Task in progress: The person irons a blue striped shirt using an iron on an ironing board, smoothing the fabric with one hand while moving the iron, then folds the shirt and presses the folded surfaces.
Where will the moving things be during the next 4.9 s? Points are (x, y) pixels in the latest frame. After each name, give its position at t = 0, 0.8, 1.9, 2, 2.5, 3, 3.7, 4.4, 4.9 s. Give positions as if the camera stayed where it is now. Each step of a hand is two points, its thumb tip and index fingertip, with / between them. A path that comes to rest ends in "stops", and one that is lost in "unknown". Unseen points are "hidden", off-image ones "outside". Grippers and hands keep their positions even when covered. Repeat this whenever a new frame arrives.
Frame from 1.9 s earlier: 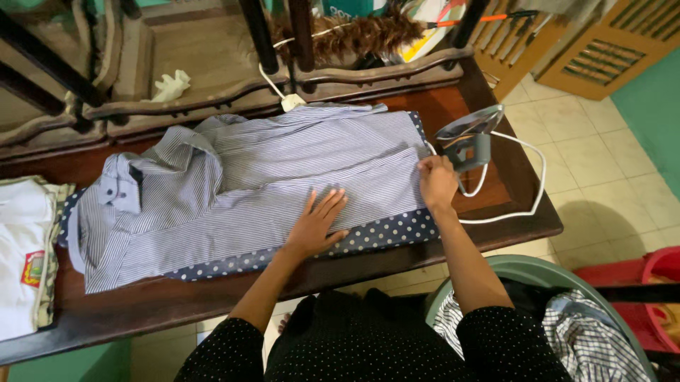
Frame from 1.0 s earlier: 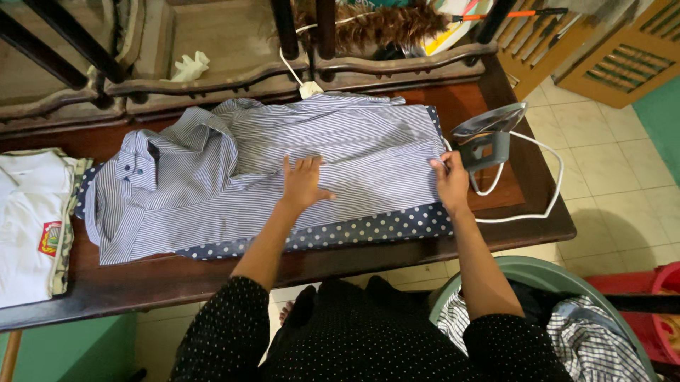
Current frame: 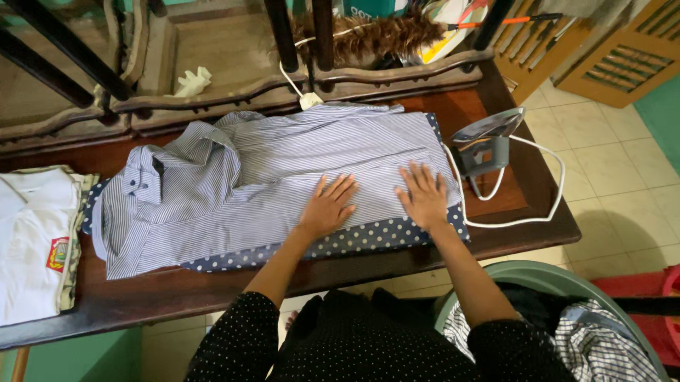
blue striped shirt: (276, 187) (272, 187) (272, 187) (272, 187) (257, 184) (255, 176) (262, 180) (254, 187) (269, 182)
grey iron with white cord: (486, 143) (485, 142) (324, 225) (317, 225) (230, 242) (158, 258) (142, 244) (161, 266) (263, 214)
left hand: (356, 208)/(357, 183) (366, 229)/(373, 203) (223, 254)/(240, 223) (207, 259)/(219, 228) (113, 285)/(100, 273) (101, 267)/(86, 267) (102, 268)/(88, 269) (90, 270)/(67, 264) (194, 230)/(175, 211)
right hand: (396, 190)/(402, 168) (474, 156)/(493, 151) (310, 230)/(324, 207) (296, 216)/(309, 191) (216, 240)/(227, 220) (144, 266)/(149, 235) (116, 243)/(134, 218) (144, 270)/(154, 245) (242, 202)/(265, 185)

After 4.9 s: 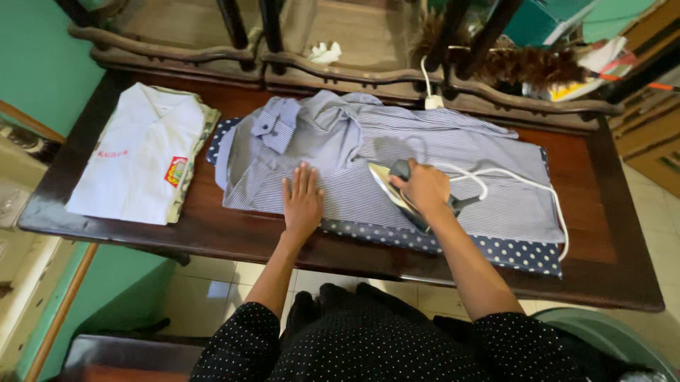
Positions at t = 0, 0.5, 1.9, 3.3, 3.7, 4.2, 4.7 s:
grey iron with white cord: (412, 195) (418, 208) (554, 221) (594, 192) stops
left hand: (322, 191)/(313, 168) (375, 185)/(379, 173) (464, 204)/(466, 183) (461, 204)/(461, 183) (375, 197)/(376, 179) (262, 173)/(244, 161) (272, 172)/(249, 146)
right hand: (387, 179)/(410, 169) (401, 194)/(418, 183) (543, 207)/(560, 193) (540, 202)/(572, 205) (434, 181)/(436, 169) (279, 143)/(272, 135) (433, 128)/(433, 112)

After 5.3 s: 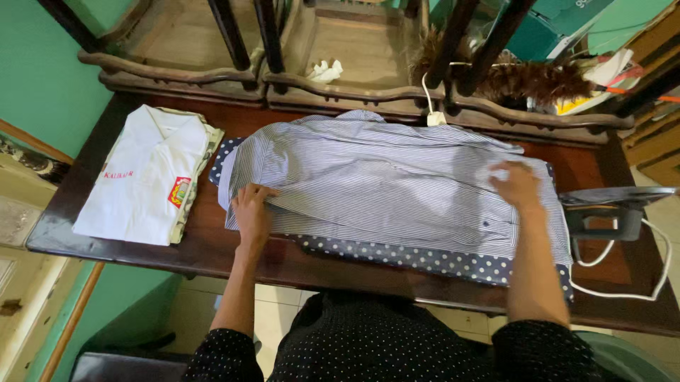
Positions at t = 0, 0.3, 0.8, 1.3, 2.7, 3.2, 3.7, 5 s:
blue striped shirt: (382, 186) (385, 186) (394, 189) (395, 193) (387, 181) (388, 188) (371, 172) (393, 191)
left hand: (262, 206)/(275, 195) (285, 205)/(297, 195) (321, 198)/(319, 194) (391, 190)/(396, 178) (320, 190)/(314, 173) (260, 171)/(247, 153) (235, 146)/(225, 142) (273, 203)/(267, 201)
right hand: (488, 181)/(491, 171) (388, 160)/(392, 163) (415, 171)/(415, 161) (526, 226)/(558, 226) (408, 184)/(413, 164) (360, 133)/(369, 117) (337, 123)/(351, 122) (348, 230)/(342, 223)

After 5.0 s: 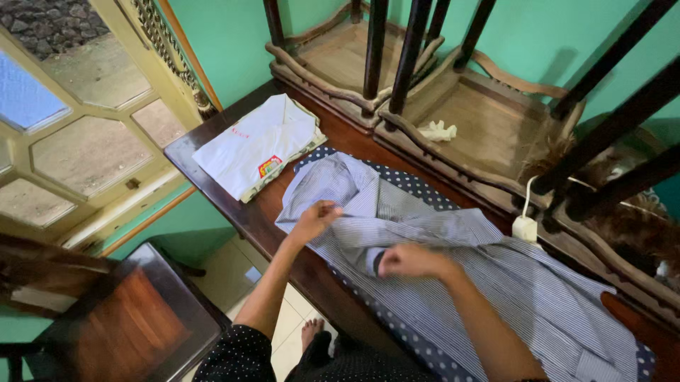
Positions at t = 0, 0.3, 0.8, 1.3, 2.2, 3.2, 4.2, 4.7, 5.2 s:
blue striped shirt: (446, 271) (449, 280) (448, 276) (427, 255) (429, 249) (435, 275) stops
left hand: (337, 210)/(335, 205) (342, 227)/(342, 217) (346, 228)/(333, 212) (312, 200)/(308, 191) (341, 184)/(340, 174) (328, 228)/(319, 208) (363, 226)/(356, 210) (342, 232)/(340, 211) (343, 221)/(343, 203)
right hand: (382, 274)/(381, 265) (373, 238)/(372, 203) (360, 234)/(365, 230) (347, 188)/(344, 173) (381, 206)/(383, 187) (423, 245)/(422, 225) (436, 253)/(442, 235) (478, 284)/(460, 263) (450, 260)/(442, 250)

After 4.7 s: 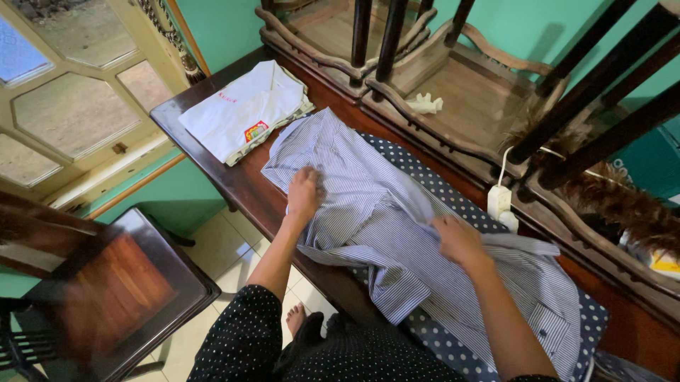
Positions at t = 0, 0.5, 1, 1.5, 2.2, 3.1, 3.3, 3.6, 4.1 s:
blue striped shirt: (409, 233) (410, 235) (407, 231) (390, 220) (391, 230) (388, 229) (388, 229) (388, 225) (395, 228)
left hand: (321, 192)/(319, 173) (321, 180)/(322, 163) (361, 171)/(354, 152) (345, 167)/(339, 149) (342, 198)/(356, 185) (328, 204)/(336, 198) (332, 202)/(340, 194) (373, 210)/(377, 195) (360, 196)/(361, 179)
right hand: (444, 240)/(429, 222) (420, 218)/(413, 210) (417, 194)/(427, 191) (414, 227)/(423, 200) (463, 248)/(465, 231) (437, 278)/(431, 263) (429, 256)/(436, 259) (458, 240)/(471, 231) (417, 214)/(432, 198)

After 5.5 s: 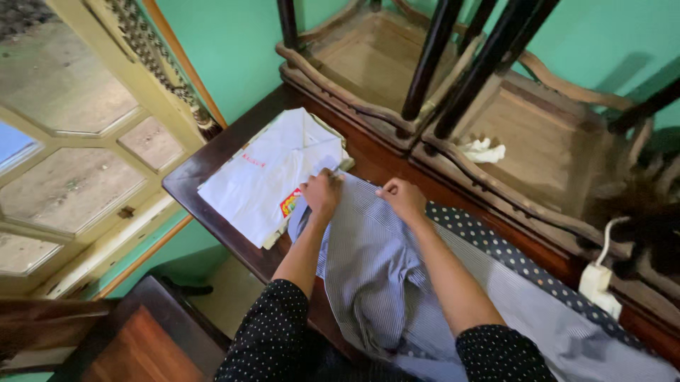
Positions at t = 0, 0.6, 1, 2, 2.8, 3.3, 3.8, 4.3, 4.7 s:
blue striped shirt: (452, 292) (457, 296) (467, 308) (465, 313) (471, 323) stops
left hand: (343, 178)/(330, 176) (401, 232)/(399, 208) (447, 279)/(445, 254) (518, 369)/(535, 347) outside (501, 340)/(500, 312) (495, 340)/(497, 311) outside outside
right hand: (378, 193)/(385, 191) (445, 241)/(455, 232) (486, 274)/(498, 256) (631, 362)/(673, 358) outside/(629, 376) (540, 372)/(550, 344) outside outside outside

